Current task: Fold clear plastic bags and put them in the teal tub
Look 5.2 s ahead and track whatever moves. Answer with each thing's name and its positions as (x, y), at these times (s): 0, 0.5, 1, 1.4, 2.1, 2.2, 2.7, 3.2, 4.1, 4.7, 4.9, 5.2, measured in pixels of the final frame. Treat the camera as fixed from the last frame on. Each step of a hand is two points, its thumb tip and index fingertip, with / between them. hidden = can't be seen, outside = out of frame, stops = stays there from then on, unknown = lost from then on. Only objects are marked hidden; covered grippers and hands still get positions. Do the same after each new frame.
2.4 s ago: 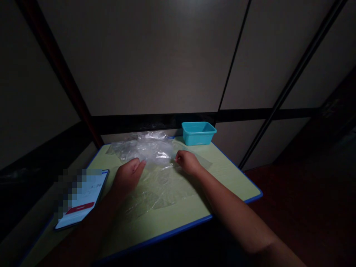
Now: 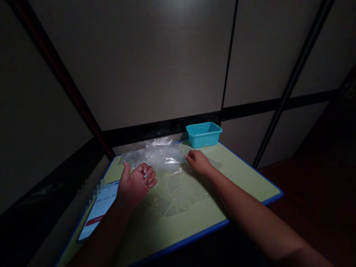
left hand: (128, 160)/(144, 172) (135, 161)/(154, 160) (135, 162)/(152, 161) (132, 161)/(147, 162) (139, 160)/(132, 173) (144, 161)/(136, 173) (169, 187)/(169, 182) (176, 202)/(179, 180) (173, 200)/(177, 179) (175, 203)/(179, 182) (174, 202)/(179, 182) (174, 199)/(178, 180)

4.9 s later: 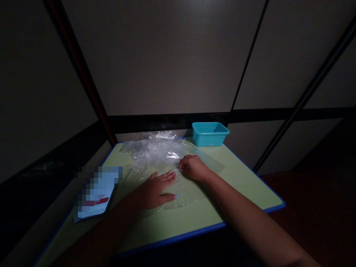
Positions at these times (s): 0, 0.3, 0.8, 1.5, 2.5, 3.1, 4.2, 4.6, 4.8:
left hand: (173, 197)/(179, 178) (173, 194)/(178, 176) (171, 191)/(176, 175) (174, 197)/(180, 177) (171, 195)/(176, 183) (171, 197)/(178, 183) (178, 190)/(181, 169) (179, 196)/(182, 176) (176, 195)/(181, 176)
right hand: (183, 169)/(181, 170) (183, 168)/(181, 167) (190, 158)/(185, 156) (190, 176)/(197, 176) (193, 176)/(199, 162) (181, 185)/(176, 169) (179, 187)/(173, 171) (179, 187)/(178, 169) (178, 187)/(177, 168)

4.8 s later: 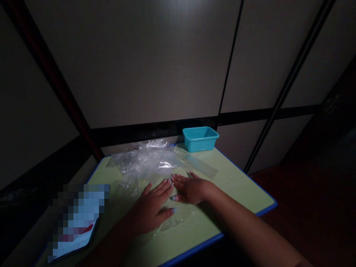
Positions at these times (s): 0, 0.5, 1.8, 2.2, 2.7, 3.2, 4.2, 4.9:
left hand: (171, 210)/(175, 187) (166, 202)/(171, 184) (169, 209)/(171, 185) (165, 209)/(171, 190) (168, 202)/(172, 180) (166, 207)/(172, 187) (168, 208)/(173, 187) (170, 213)/(175, 187)
right hand: (172, 200)/(171, 179) (173, 204)/(171, 179) (180, 198)/(174, 179) (182, 190)/(178, 175) (181, 188)/(178, 171) (180, 197)/(175, 178) (179, 197)/(173, 179) (182, 188)/(178, 170)

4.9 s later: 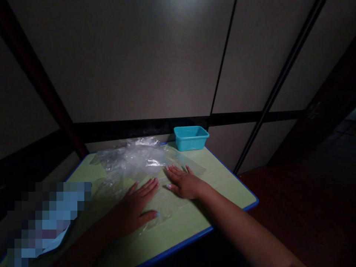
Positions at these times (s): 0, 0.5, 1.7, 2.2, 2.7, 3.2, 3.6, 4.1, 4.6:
right hand: (167, 187)/(165, 169) (159, 196)/(154, 177) (168, 188)/(168, 171) (176, 174)/(174, 161) (163, 197)/(160, 177) (160, 203)/(159, 176) (169, 189)/(169, 170) (163, 197)/(161, 176) (169, 187)/(165, 168)

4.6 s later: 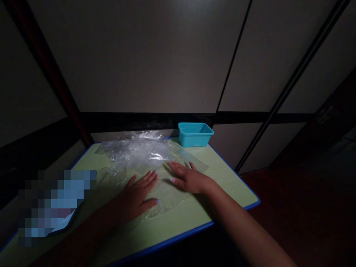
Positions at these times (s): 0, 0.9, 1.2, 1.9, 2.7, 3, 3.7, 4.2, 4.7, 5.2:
clear plastic bag: (156, 193) (145, 200) (153, 194) (153, 193) (156, 192) (156, 193) (156, 194) (156, 192) (156, 188) (158, 184)
left hand: (156, 200)/(161, 178) (129, 159)/(136, 163) (155, 203)/(159, 179) (148, 182)/(157, 171) (134, 169)/(156, 169) (135, 168)/(156, 171) (140, 185)/(159, 178) (139, 179)/(158, 174) (151, 191)/(159, 173) (155, 200)/(166, 179)
right hand: (172, 181)/(169, 162) (176, 196)/(178, 202) (186, 214)/(181, 215) (184, 237)/(161, 216) (191, 243)/(162, 217) (188, 242)/(161, 217) (181, 231)/(159, 212) (182, 232)/(161, 220) (180, 226)/(159, 209) (172, 199)/(173, 208)

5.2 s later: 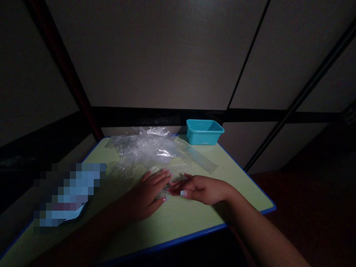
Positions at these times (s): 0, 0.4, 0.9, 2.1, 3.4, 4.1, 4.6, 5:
clear plastic bag: (166, 182) (166, 182) (167, 185) (169, 186) (161, 189) (169, 183) (166, 182) (165, 183)
left hand: (162, 198)/(173, 177) (160, 194)/(173, 182) (164, 206)/(174, 186) (164, 208)/(174, 186) (145, 174)/(150, 177) (163, 208)/(172, 179) (143, 201)/(167, 182) (147, 206)/(163, 192)
right hand: (181, 198)/(181, 207) (184, 200)/(177, 196) (190, 213)/(174, 182) (190, 168)/(183, 159) (189, 235)/(171, 222) (189, 232)/(165, 201) (190, 232)/(165, 200) (192, 234)/(167, 202)

